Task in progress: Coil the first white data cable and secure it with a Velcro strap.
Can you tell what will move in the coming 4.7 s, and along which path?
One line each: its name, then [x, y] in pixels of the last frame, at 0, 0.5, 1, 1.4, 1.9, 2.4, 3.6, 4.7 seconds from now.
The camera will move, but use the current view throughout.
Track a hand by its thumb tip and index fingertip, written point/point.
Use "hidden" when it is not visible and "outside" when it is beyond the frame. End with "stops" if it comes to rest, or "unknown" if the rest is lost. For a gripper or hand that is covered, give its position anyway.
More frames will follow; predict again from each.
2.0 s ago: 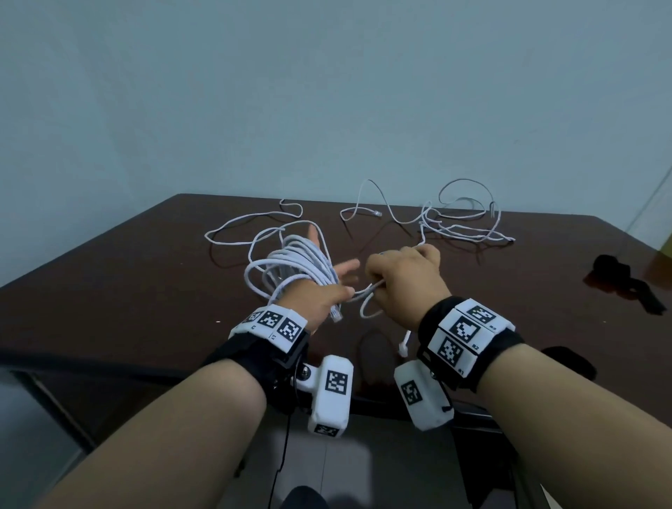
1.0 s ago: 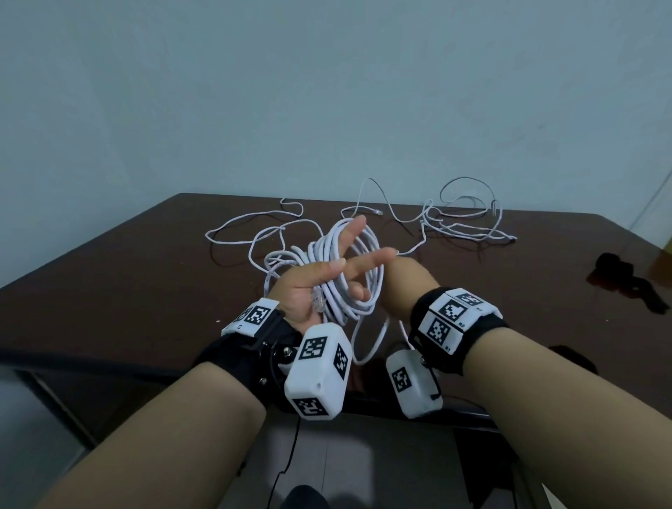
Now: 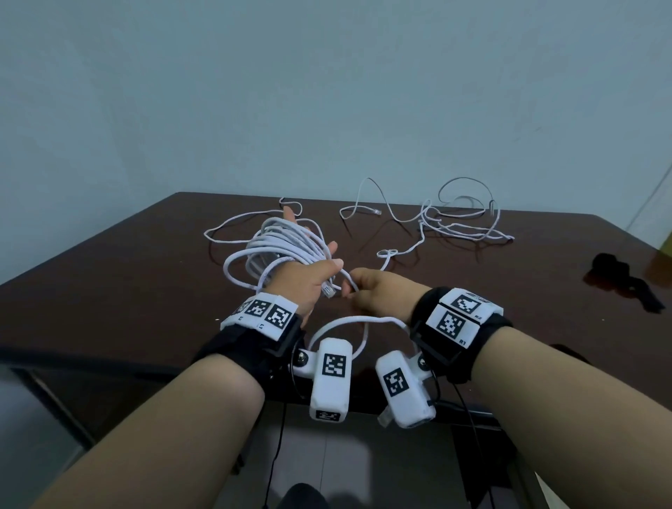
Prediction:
white data cable: [281, 250] [281, 252] [295, 266] [322, 263] [308, 251] [268, 247] [263, 258] [319, 282]
left hand: [337, 260]/[305, 220] [337, 287]/[340, 286] [331, 275]/[339, 296] [340, 275]/[360, 271] [356, 264]/[341, 207] [316, 254]/[306, 209] [308, 272]/[303, 269] [321, 261]/[344, 278]
right hand: [352, 296]/[347, 297] [356, 299]/[346, 300] [383, 264]/[389, 263] [383, 237]/[379, 251] [353, 314]/[343, 298] [339, 321]/[328, 283] [315, 369]/[313, 340] [356, 249]/[349, 263]

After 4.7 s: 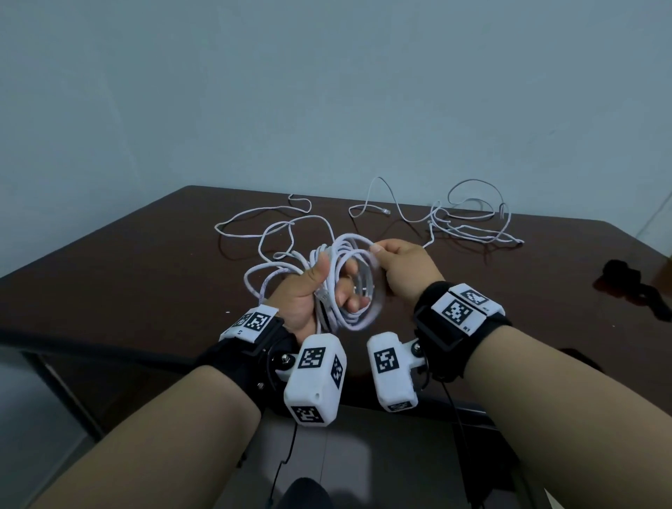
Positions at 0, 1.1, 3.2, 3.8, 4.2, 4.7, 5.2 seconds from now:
white data cable: [334, 277] [383, 260] [404, 274] [402, 281] [444, 300] [472, 309] [422, 288]
black Velcro strap: [581, 358] [581, 358] hidden hidden hidden [573, 392] [507, 294]
left hand: [340, 255]/[361, 274] [409, 274]/[427, 278] [438, 287]/[458, 307] [393, 268]/[397, 254] [424, 276]/[435, 241] [451, 287]/[457, 255] [401, 274]/[404, 243]
right hand: [370, 246]/[363, 260] [389, 280]/[389, 308] [415, 306]/[376, 317] [409, 270]/[406, 264] [452, 268]/[450, 268] [568, 352]/[560, 335] [505, 283]/[491, 284]

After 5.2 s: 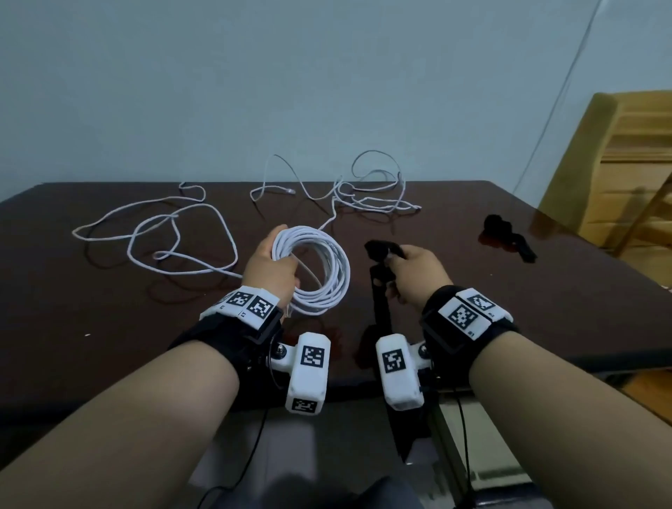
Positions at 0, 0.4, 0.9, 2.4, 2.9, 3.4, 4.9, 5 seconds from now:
white data cable: [312, 270] [294, 259] [289, 261] [301, 254] [301, 253] [297, 251] [304, 257] [304, 257]
black Velcro strap: [381, 264] [309, 242] [295, 254] [311, 267] [294, 262] [296, 260] [351, 218] [339, 208]
left hand: [288, 259]/[288, 224] [278, 250]/[268, 220] [287, 239]/[287, 235] [293, 252]/[292, 240] [294, 255]/[294, 239] [293, 255]/[292, 244] [288, 263]/[288, 242] [288, 262]/[288, 242]
right hand: [388, 252]/[377, 255] [318, 220]/[319, 234] [296, 242]/[303, 242] [318, 248]/[315, 265] [322, 231]/[313, 230] [323, 226]/[327, 219] [366, 202]/[375, 205] [349, 197]/[362, 197]

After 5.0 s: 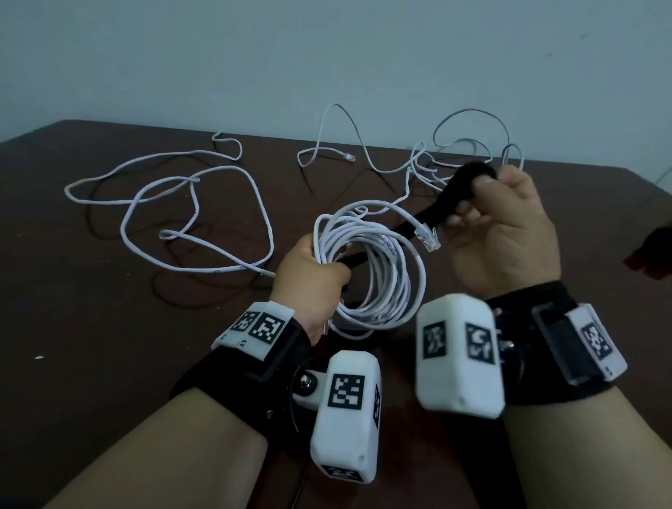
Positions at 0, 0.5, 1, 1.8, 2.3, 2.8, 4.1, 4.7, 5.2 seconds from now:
white data cable: [371, 269] [352, 275] [353, 272] [359, 253] [365, 255] [359, 253] [359, 258] [360, 253] [363, 266]
black Velcro strap: [446, 199] [369, 274] [370, 267] [367, 237] [371, 244] [358, 240] [383, 232] [367, 212] [375, 230]
left hand: [344, 272]/[350, 243] [353, 270]/[353, 245] [365, 269]/[360, 236] [349, 255]/[346, 225] [367, 250]/[347, 220] [356, 256]/[342, 228] [356, 252]/[344, 224] [352, 255]/[344, 230] [351, 264]/[349, 241]
right hand: [470, 181]/[502, 185] [376, 265]/[357, 257] [372, 256]/[361, 245] [394, 248]/[373, 244] unknown

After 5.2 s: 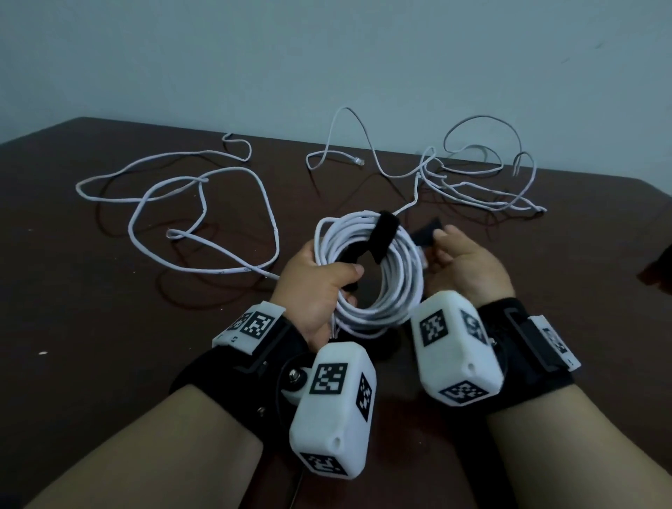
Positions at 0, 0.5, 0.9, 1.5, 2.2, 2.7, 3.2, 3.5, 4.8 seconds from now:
white data cable: [369, 273] [353, 266] [336, 260] [349, 257] [342, 256] [359, 253] [385, 272] [376, 271] [372, 257]
black Velcro strap: [382, 236] [408, 221] [359, 231] [368, 232] [359, 227] [374, 223] [404, 237] [395, 239] [383, 221]
left hand: [357, 270]/[356, 247] [338, 263]/[334, 241] [340, 252]/[336, 234] [350, 254]/[350, 249] [344, 250]/[344, 236] [347, 257]/[351, 244] [359, 276]/[371, 246] [355, 278]/[357, 257] [349, 263]/[351, 245]
right hand: [428, 237]/[428, 226] [449, 197]/[465, 182] [359, 266]/[352, 261] [403, 237]/[404, 224] [358, 257]/[355, 248] [405, 251]/[395, 244] [423, 295]/[406, 305] [413, 224]/[388, 233] [389, 303]/[370, 282]

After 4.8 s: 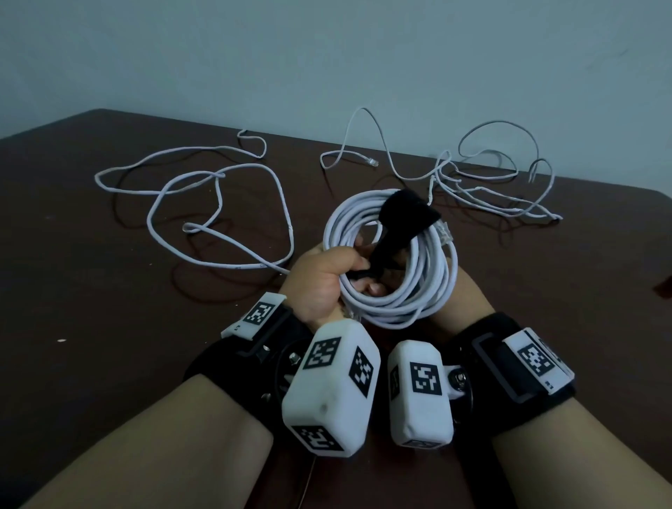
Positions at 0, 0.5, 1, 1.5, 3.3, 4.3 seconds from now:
white data cable: [390, 258] [360, 250] [370, 261] [369, 265] [363, 247] [347, 239]
black Velcro strap: [402, 222] [369, 220] [384, 238] [392, 253] [380, 213] [373, 209]
left hand: [368, 264]/[370, 246] [347, 257]/[359, 248] [376, 262]/[366, 232] [374, 263]/[372, 231] [347, 232]/[342, 242] [361, 244]/[350, 224]
right hand: [403, 305]/[386, 283] [426, 247]/[430, 236] [386, 253]/[393, 245] [372, 269]/[370, 252] [405, 247]/[402, 261] [377, 241]/[385, 249]

